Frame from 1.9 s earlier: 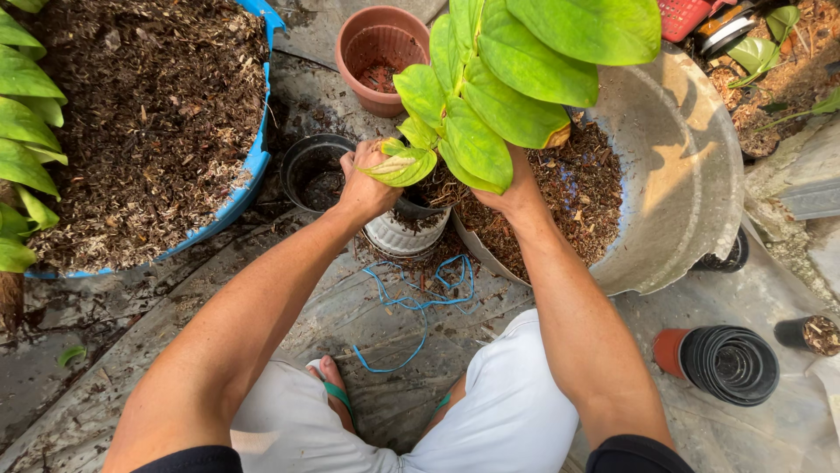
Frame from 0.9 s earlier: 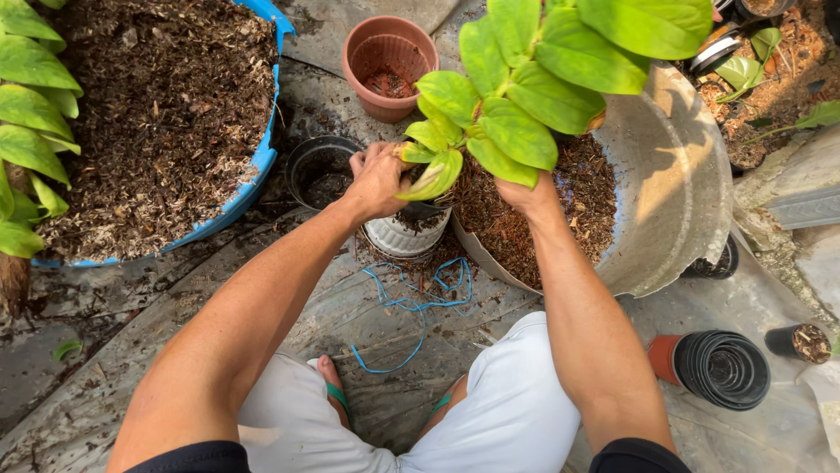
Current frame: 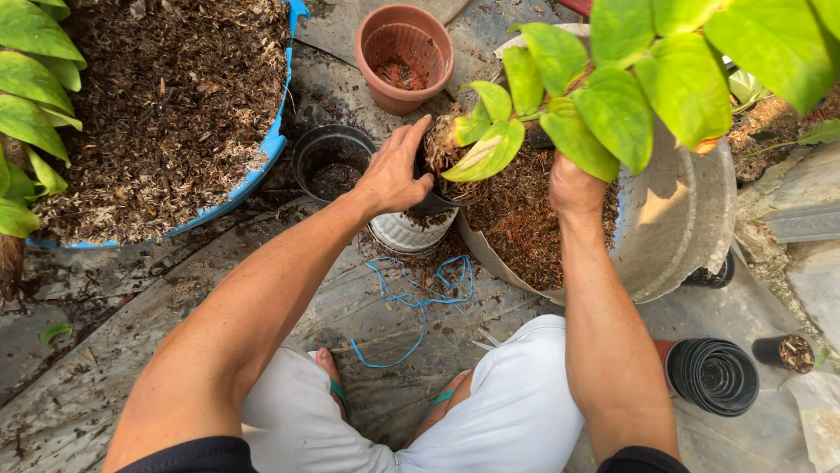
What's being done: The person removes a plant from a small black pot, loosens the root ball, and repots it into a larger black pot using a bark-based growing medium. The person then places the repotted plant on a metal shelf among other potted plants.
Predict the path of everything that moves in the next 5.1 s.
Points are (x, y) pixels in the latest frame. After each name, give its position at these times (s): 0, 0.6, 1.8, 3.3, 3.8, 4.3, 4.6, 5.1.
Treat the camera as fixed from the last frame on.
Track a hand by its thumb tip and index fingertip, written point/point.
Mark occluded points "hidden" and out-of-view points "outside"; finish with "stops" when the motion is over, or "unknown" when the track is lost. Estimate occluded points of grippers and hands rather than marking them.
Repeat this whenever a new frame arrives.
leafy plant on a coir pole: (597, 99) (641, 108) (746, 141) (581, 152) (543, 143) (460, 75) (461, 80) (472, 93)
small black plastic pot: (437, 177) (427, 179) (458, 157) stops
short wooden stick piece: hidden hidden hidden (514, 351) (514, 340) (526, 243) (526, 248) (520, 261)
left hand: (427, 181)/(422, 116) (416, 183)/(409, 136) (592, 238)/(577, 164) (526, 172)/(548, 168) (531, 146)/(563, 161) (457, 44)/(495, 39) (458, 59)/(493, 58) (458, 73)/(501, 77)
right hand: (557, 124)/(564, 107) (643, 126)/(667, 100) (768, 151)/(784, 112) (625, 157)/(612, 131) (578, 146)/(555, 134) (542, 240)/(541, 221) (526, 223)/(513, 206) (517, 236)/(497, 238)

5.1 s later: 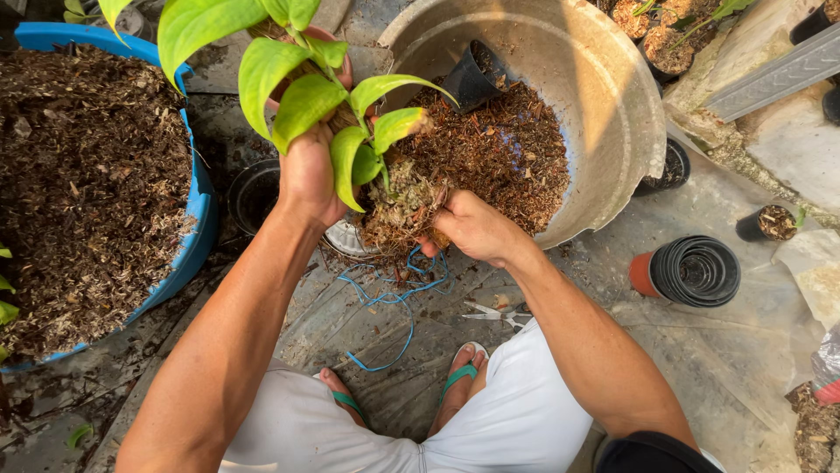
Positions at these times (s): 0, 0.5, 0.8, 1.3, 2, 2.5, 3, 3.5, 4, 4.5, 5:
leafy plant on a coir pole: (328, 105) (325, 109) (315, 107) (316, 89) (315, 85) (322, 85) (329, 78) (337, 84) (337, 67) (389, 99) (392, 107)
short wooden stick piece: (438, 239) (428, 242) hidden hidden hidden hidden hidden hidden (480, 205) (376, 380) (376, 380)
left hand: (305, 92)/(350, 80) (314, 92)/(354, 88) (321, 96)/(347, 97) (345, 105)/(332, 89) (373, 108)/(359, 110) (368, 102)/(360, 109) (370, 97)/(360, 102) (372, 98)/(356, 93) (350, 68)/(348, 56) (397, 103)/(406, 69) (406, 102)/(407, 77)
right hand: (428, 217)/(411, 225) (412, 227)/(401, 240) (396, 232)/(399, 237) (433, 195)/(434, 178) (447, 199)/(465, 169) (440, 192)/(463, 157) (430, 194)/(460, 159) (485, 154)/(488, 167) (460, 212)/(460, 189) (488, 165)/(483, 140) (445, 194)/(428, 137)

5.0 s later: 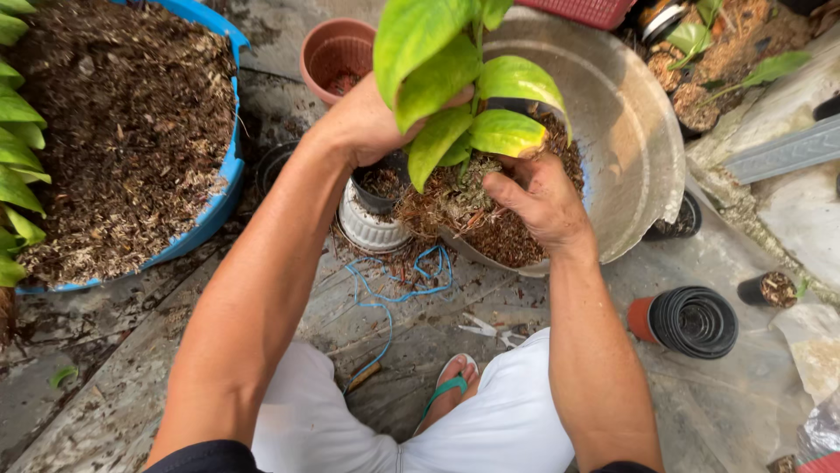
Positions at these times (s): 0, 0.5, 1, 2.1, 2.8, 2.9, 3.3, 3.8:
leafy plant on a coir pole: (453, 99) (421, 74) (392, 53) (330, 85) (317, 82) (309, 84) (307, 88) (322, 93)
handful of bark growing medium: hidden hidden hidden hidden (497, 220) (493, 209) (432, 150) (409, 157)
right hand: (488, 185)/(478, 134) (490, 166)/(492, 90) (486, 139)/(497, 115) (515, 179)/(546, 187) (492, 226)/(494, 207) (482, 209)/(480, 197) (422, 147)/(421, 132) (417, 153)/(412, 146)

